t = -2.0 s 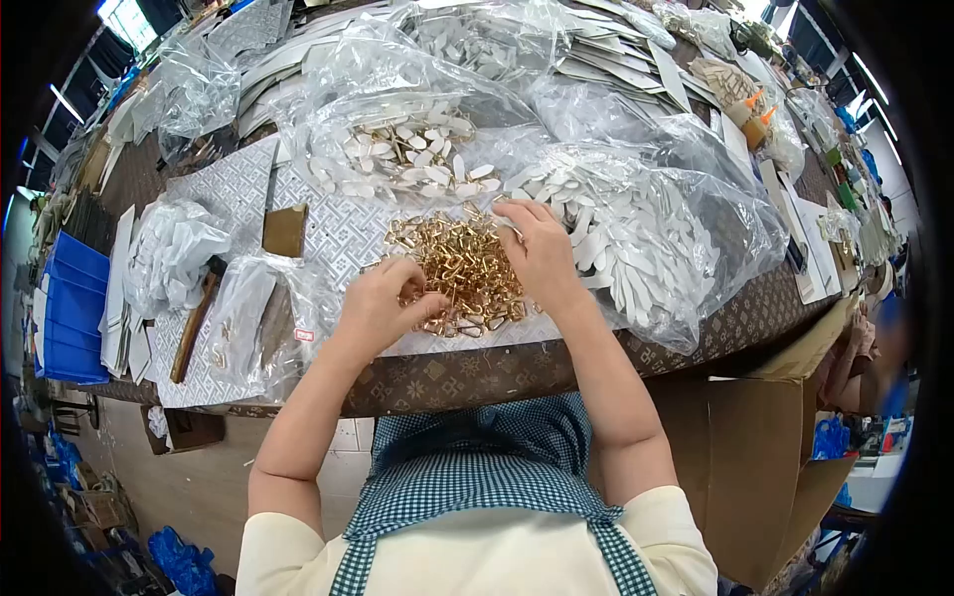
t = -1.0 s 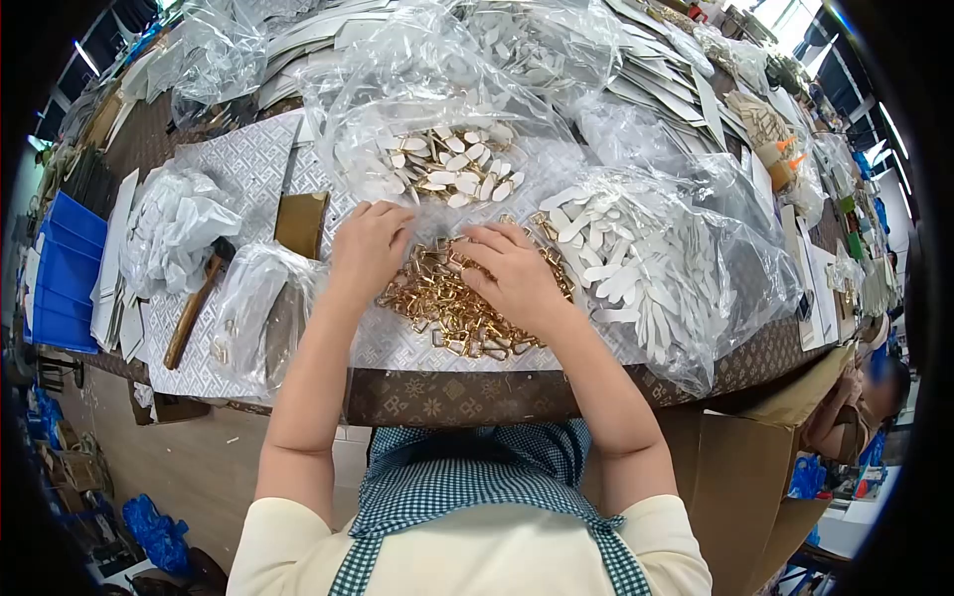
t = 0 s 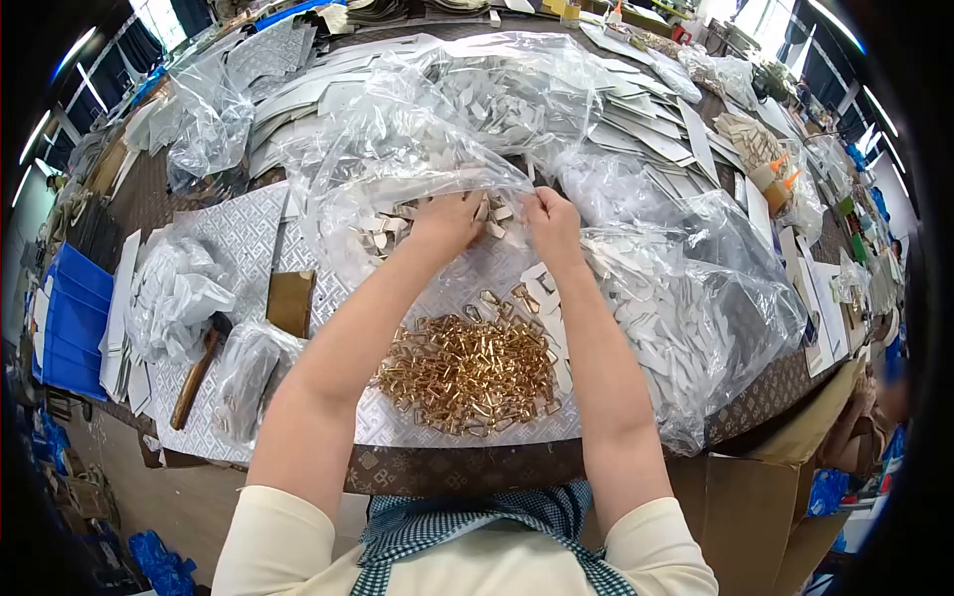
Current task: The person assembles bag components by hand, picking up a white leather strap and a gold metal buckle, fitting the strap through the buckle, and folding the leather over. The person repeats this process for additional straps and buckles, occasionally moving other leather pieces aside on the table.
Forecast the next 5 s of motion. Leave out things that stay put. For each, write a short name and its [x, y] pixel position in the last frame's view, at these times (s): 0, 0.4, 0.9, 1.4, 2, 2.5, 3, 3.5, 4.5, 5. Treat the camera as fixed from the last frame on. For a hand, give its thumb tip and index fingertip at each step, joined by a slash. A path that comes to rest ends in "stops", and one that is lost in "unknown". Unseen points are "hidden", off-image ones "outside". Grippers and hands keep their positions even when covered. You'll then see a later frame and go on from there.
clear plastic bag of assembled straps and buckles: [425, 182] [418, 179] [403, 183] [404, 192] stops
white leather strap: hidden hidden hidden [549, 308] [524, 320] [502, 330] [499, 342] [506, 362] [440, 244] hidden
gold metal buckle: hidden hidden hidden hidden [505, 303] [467, 324] [487, 344] [482, 359] [440, 249] hidden
left hand: [477, 224]/[481, 191] [478, 212]/[479, 169] [384, 231]/[386, 200] [457, 198]/[444, 180] [497, 306]/[494, 295] [456, 325]/[462, 314] [475, 343]/[478, 332] [479, 347]/[477, 350] [434, 307]/[441, 303] [514, 295]/[514, 286]
right hand: [525, 197]/[523, 203] [534, 197]/[528, 206] [513, 209]/[515, 205] [564, 300]/[565, 292] [564, 307]/[564, 303] [515, 326]/[505, 316] [511, 337]/[505, 332] [485, 369]/[487, 341] [469, 261]/[481, 215] [540, 296]/[547, 297]

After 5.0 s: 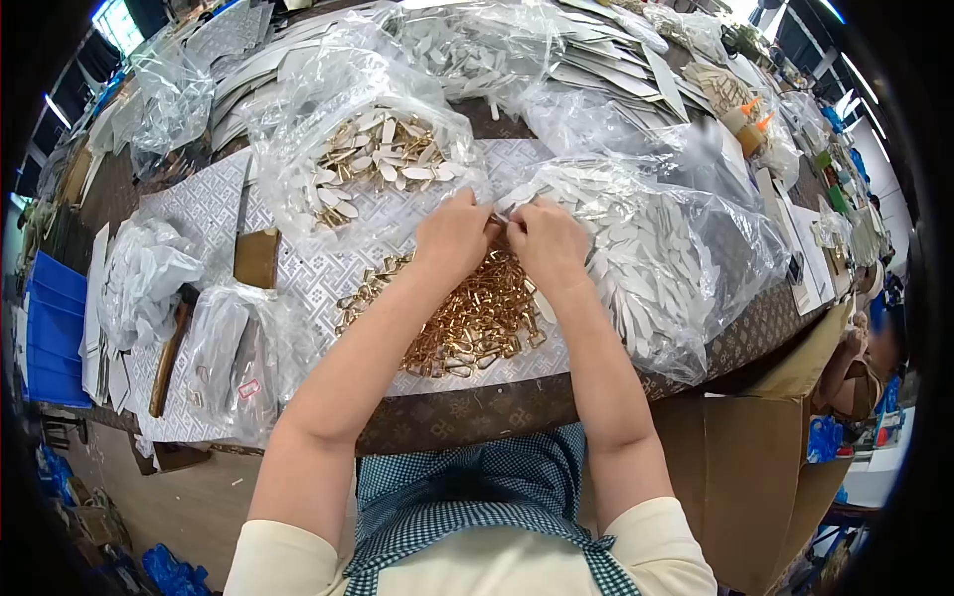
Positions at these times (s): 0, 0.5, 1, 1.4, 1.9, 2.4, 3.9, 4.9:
white leather strap: hidden hidden [446, 257] [453, 255] [451, 281] [457, 276] hidden hidden
gold metal buckle: [495, 221] [492, 234] [435, 248] [439, 256] [430, 277] [444, 274] hidden hidden
white leather strap: hidden hidden hidden hidden [508, 245] [508, 245] [467, 250] [457, 273]
left hand: [485, 226]/[484, 218] [471, 237]/[464, 239] [428, 249]/[435, 238] [429, 259]/[440, 242] [420, 258]/[420, 266] [425, 255]/[425, 270] [434, 268]/[425, 262] [432, 257]/[426, 262]
right hand: [512, 224]/[520, 226] [518, 237]/[520, 231] [461, 260]/[460, 249] [468, 258]/[470, 247] [428, 292]/[432, 255] [440, 280]/[453, 262] [482, 256]/[485, 251] [434, 289]/[432, 248]

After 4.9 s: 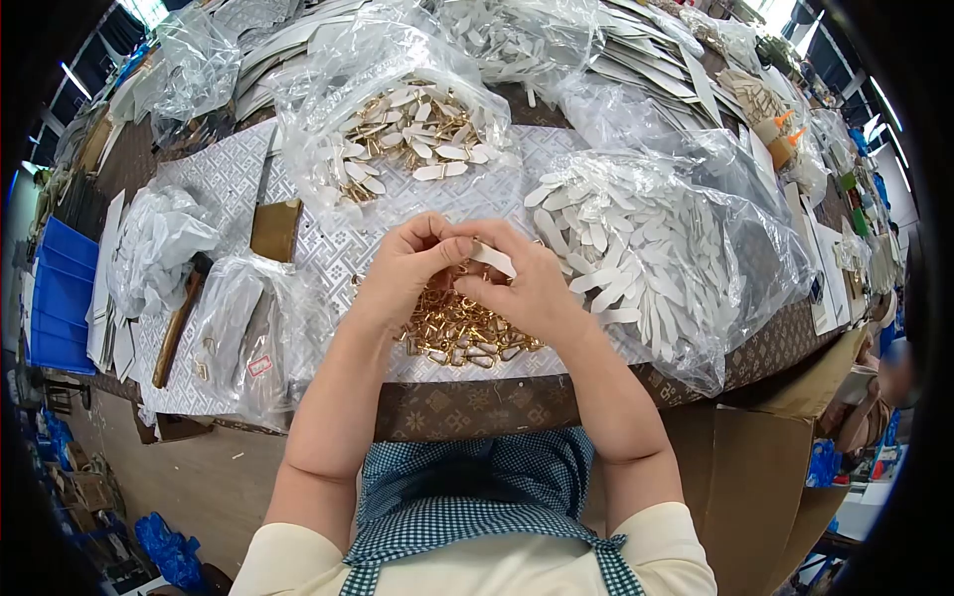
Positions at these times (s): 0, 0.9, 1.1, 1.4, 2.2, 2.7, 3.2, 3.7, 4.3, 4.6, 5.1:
white leather strap: hidden hidden hidden hidden [547, 235] [544, 226] [532, 223] [488, 242] [493, 259] [510, 266] [502, 264]
gold metal buckle: hidden hidden hidden hidden hidden hidden [473, 243] [468, 232] [485, 259] [487, 264] [493, 262]
left hand: [464, 240]/[457, 245] [471, 249]/[467, 261] [465, 248]/[459, 259] [458, 244]/[460, 251] [422, 212]/[419, 208] [460, 256]/[457, 233] [473, 257]/[461, 243] [461, 231]/[456, 233] [475, 244]/[476, 250] [478, 248]/[481, 260] [471, 241]/[472, 255]
right hand: [464, 273]/[466, 229] [473, 273]/[482, 247] [480, 271]/[484, 249] [479, 269]/[487, 248] [503, 152]/[510, 113] [552, 231]/[562, 232] [552, 227]/[553, 225] [512, 247]/[510, 244] [499, 261]/[497, 243] [477, 279]/[490, 251] [483, 270]/[491, 251]

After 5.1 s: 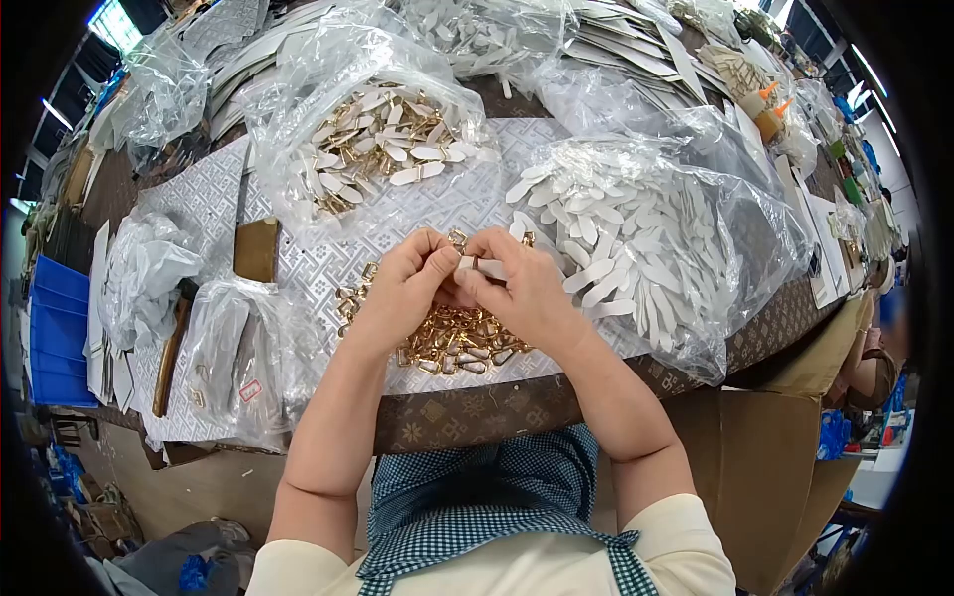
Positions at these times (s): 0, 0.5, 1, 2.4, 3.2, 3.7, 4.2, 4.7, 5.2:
white leather strap: [483, 268] [442, 159] hidden hidden hidden hidden hidden hidden hidden
gold metal buckle: [475, 265] [448, 158] hidden hidden hidden hidden hidden hidden hidden
white leather strap: hidden [512, 251] [506, 246] [482, 253] [480, 264] hidden hidden hidden hidden
gold metal buckle: hidden hidden hidden [460, 244] [473, 262] hidden hidden hidden hidden
white leather strap: hidden hidden hidden hidden hidden [538, 238] [526, 226] [530, 222] [472, 248]
gold metal buckle: hidden hidden hidden hidden hidden hidden [453, 269] [453, 259] [455, 246]
left hand: [451, 246]/[454, 259] [440, 236]/[435, 211] [453, 257]/[445, 247] [447, 240]/[446, 240] [447, 244]/[449, 253] [452, 269]/[444, 250] [458, 274]/[446, 259] [447, 242]/[446, 240] [445, 241]/[451, 229]
right hand: [466, 275]/[473, 254] [441, 176]/[450, 141] [527, 241]/[508, 232] [478, 260]/[471, 236] [473, 270]/[476, 249] [487, 162]/[491, 114] [534, 232]/[542, 224] [537, 215]/[512, 220] [481, 250]/[483, 248]

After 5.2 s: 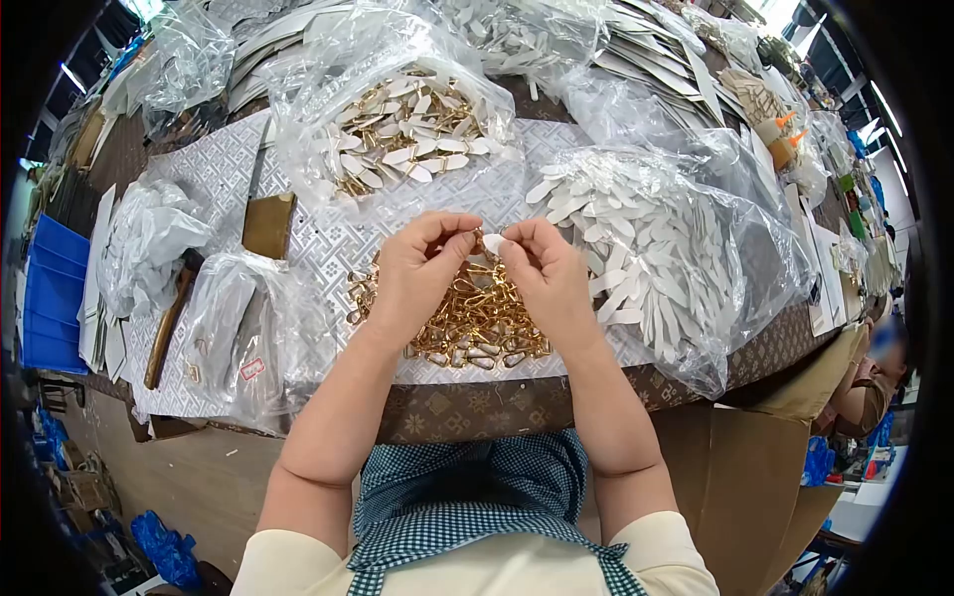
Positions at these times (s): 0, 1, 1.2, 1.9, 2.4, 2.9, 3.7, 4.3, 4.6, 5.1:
white leather strap: [495, 243] [503, 267] [497, 261] hidden hidden hidden hidden hidden hidden hidden
gold metal buckle: [477, 240] [491, 260] [498, 263] hidden hidden hidden hidden hidden hidden hidden
white leather strap: hidden hidden hidden hidden [584, 271] [517, 228] [511, 259] [509, 268] [500, 185] hidden
gold metal buckle: hidden hidden hidden hidden [494, 260] [483, 224] [490, 255] [505, 266] [489, 200] hidden
left hand: [468, 234]/[474, 223] [470, 250]/[469, 259] [469, 250]/[471, 258] [492, 266]/[500, 229] [488, 269]/[492, 254] [456, 228]/[464, 216] [479, 250]/[477, 254] [475, 249]/[477, 259] [451, 218]/[456, 208] [491, 265]/[482, 256]
right hand: [503, 246]/[504, 244] [483, 269]/[491, 248] [485, 269]/[494, 254] [581, 214]/[579, 191] [600, 278]/[597, 269] [540, 220]/[514, 220] [497, 270]/[496, 238] [502, 274]/[502, 255] [504, 195]/[500, 178] [585, 264]/[593, 264]

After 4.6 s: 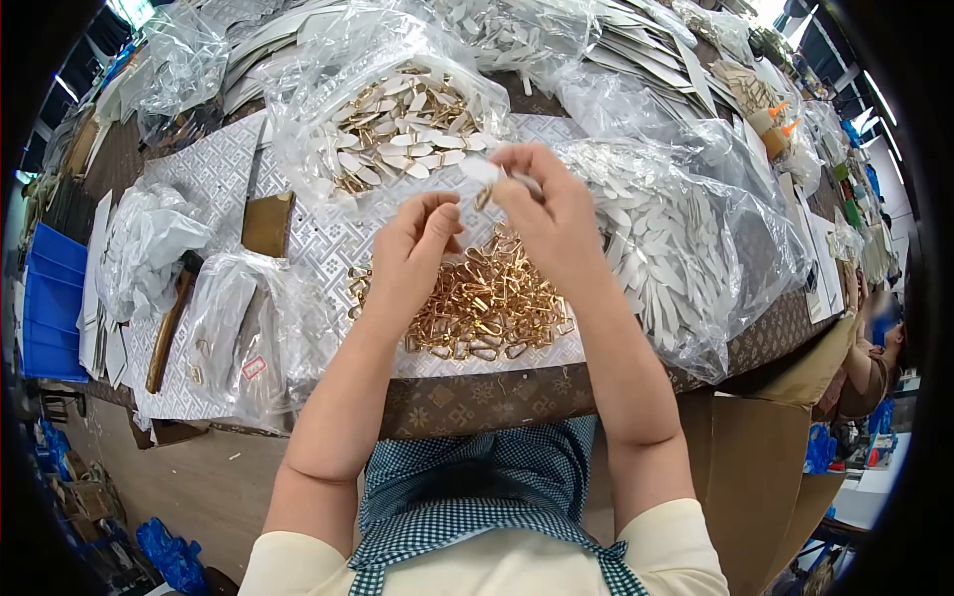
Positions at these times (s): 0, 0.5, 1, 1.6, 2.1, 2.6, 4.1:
white leather strap: hidden hidden [570, 267] [532, 208] [506, 244] [518, 265] hidden
gold metal buckle: hidden hidden hidden [476, 220] [495, 242] [502, 259] hidden
left hand: [450, 212]/[454, 202] [490, 257]/[481, 249] [500, 252]/[491, 248] [464, 221]/[471, 214] [491, 242]/[488, 244] [488, 243]/[485, 256] [481, 244]/[483, 232]
right hand: [502, 187]/[498, 170] [583, 254]/[590, 253] [580, 278]/[589, 273] [552, 211]/[531, 212] [504, 252]/[499, 227] [492, 272]/[501, 252] [581, 252]/[588, 250]

